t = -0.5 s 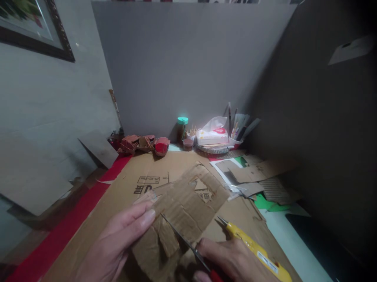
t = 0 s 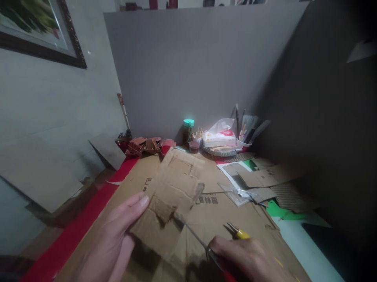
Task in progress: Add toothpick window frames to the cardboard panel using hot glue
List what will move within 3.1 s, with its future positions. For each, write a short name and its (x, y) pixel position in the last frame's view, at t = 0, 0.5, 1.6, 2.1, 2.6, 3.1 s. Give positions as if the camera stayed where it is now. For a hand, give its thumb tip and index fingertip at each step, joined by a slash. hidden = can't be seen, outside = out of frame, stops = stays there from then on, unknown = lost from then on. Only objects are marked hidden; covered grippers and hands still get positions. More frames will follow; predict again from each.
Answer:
cardboard panel with window cutouts: (170, 200) (173, 197) (195, 212) (193, 213) (194, 214) (180, 210)
red-handled scissors: hidden (208, 250) (213, 260) (217, 261) (217, 260) (217, 246)
left hand: (150, 195)/(153, 192) (164, 206)/(163, 193) (178, 218)/(170, 210) (176, 222)/(171, 213) (179, 224)/(175, 208) (176, 212)/(173, 199)

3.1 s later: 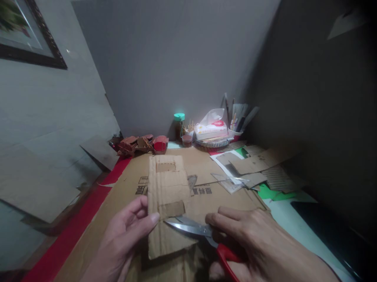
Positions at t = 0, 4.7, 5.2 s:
cardboard panel with window cutouts: (170, 204) hidden (153, 191)
red-handled scissors: (210, 234) hidden (193, 257)

